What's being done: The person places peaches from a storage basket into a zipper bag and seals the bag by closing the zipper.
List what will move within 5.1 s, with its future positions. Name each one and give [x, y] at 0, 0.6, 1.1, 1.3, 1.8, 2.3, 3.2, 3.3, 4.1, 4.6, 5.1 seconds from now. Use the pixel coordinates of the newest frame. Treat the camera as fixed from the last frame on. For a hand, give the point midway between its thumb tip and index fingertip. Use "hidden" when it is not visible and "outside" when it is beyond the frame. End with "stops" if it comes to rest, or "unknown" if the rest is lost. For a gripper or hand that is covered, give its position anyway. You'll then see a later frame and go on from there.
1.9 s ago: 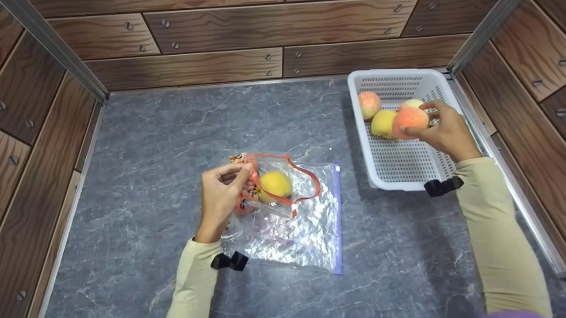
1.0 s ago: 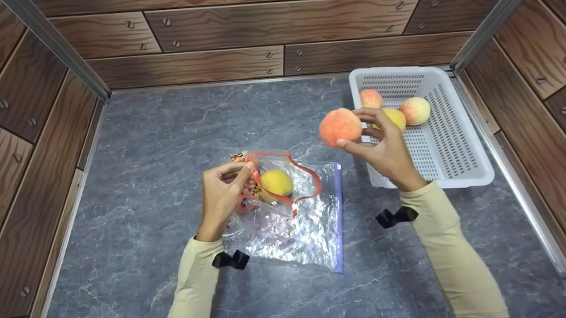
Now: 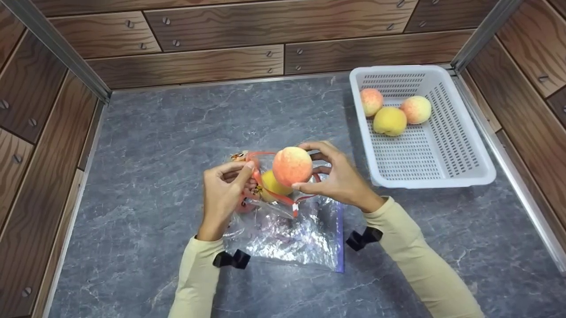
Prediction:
red-orange peach: [292, 166] [288, 170] [272, 176] [260, 169] stops
right hand: [304, 172] [298, 176] [296, 174] [300, 170] [313, 164] [351, 134] [396, 106] [398, 106] [394, 122] [395, 126] [393, 131]

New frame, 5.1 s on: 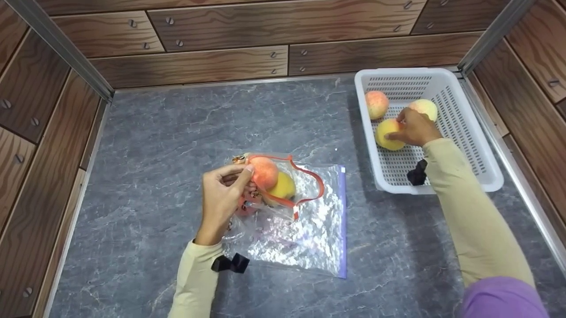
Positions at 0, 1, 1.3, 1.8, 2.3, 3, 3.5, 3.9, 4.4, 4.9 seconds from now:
yellow peach with red blush: [392, 134] [393, 136] [396, 124] [391, 108] [356, 120] [320, 150] [304, 170] [300, 179] [298, 186] [288, 203]
right hand: [398, 135] [397, 138] [403, 126] [398, 113] [365, 123] [332, 154] [316, 172] [312, 180] [309, 186] [315, 178]

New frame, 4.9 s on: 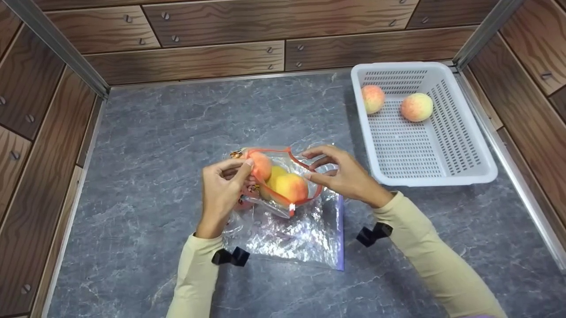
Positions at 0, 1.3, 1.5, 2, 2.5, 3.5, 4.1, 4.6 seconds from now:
clear cartoon-print bag with orange zipper: [273, 183] [272, 183] [269, 183] [259, 180] [247, 170] [281, 165] stops
left hand: [262, 167] [260, 168] [257, 167] [243, 156] [221, 142] [247, 179] [233, 173] [269, 126]
right hand: [312, 171] [323, 186] [320, 184] [313, 176] [304, 159] [330, 115] stops

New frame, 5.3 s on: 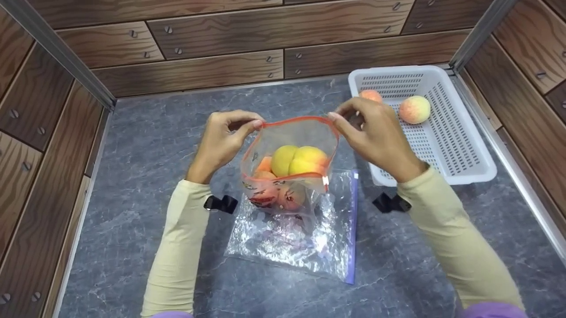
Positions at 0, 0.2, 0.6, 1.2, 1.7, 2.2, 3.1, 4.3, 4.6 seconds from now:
clear cartoon-print bag with orange zipper: [287, 169] [287, 169] [289, 169] [286, 167] [279, 163] [279, 174] [274, 177] [276, 173] [265, 165]
left hand: [272, 129] [271, 128] [270, 127] [263, 121] [230, 125] [215, 150] [214, 160] [331, 146] [342, 149]
right hand: [340, 127] [343, 158] [330, 195] [337, 178] [351, 148] [351, 140] [346, 147] stops

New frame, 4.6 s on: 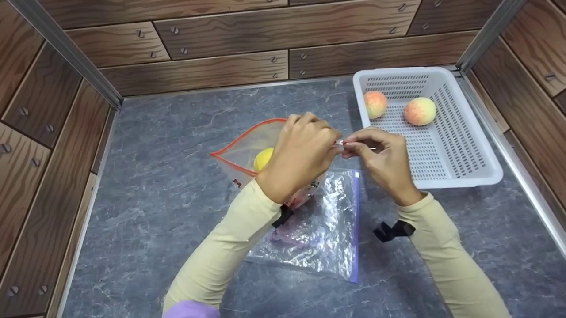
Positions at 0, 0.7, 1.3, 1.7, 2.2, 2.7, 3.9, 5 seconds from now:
clear cartoon-print bag with orange zipper: [268, 165] [267, 165] [265, 166] [290, 181] [288, 181] [286, 178] [281, 179] [280, 178]
left hand: [345, 150] [331, 154] [328, 154] [319, 153] [309, 153] [301, 153] [261, 157] [231, 161]

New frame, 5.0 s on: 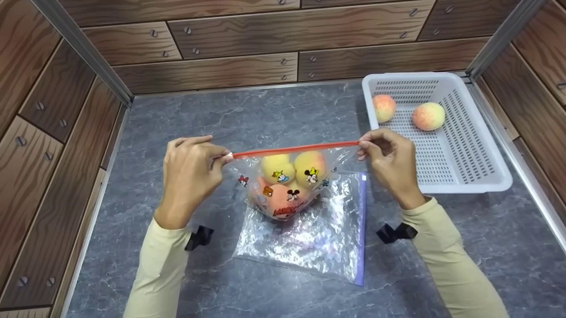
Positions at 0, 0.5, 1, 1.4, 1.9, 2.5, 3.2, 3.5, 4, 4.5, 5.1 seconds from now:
clear cartoon-print bag with orange zipper: [289, 178] [289, 178] [288, 179] [288, 178] [286, 179] [284, 181] [295, 170] [294, 153] [293, 139] [283, 136] [259, 126]
left hand: [241, 160] [234, 161] [236, 161] [237, 159] [237, 158] [230, 158] [232, 161] [256, 181] [271, 173] [268, 163] [235, 138]
right hand: [365, 148] [365, 147] [367, 150] [337, 131] [312, 153] [307, 153] [316, 138] [321, 122] [317, 112] [304, 111] [297, 108]

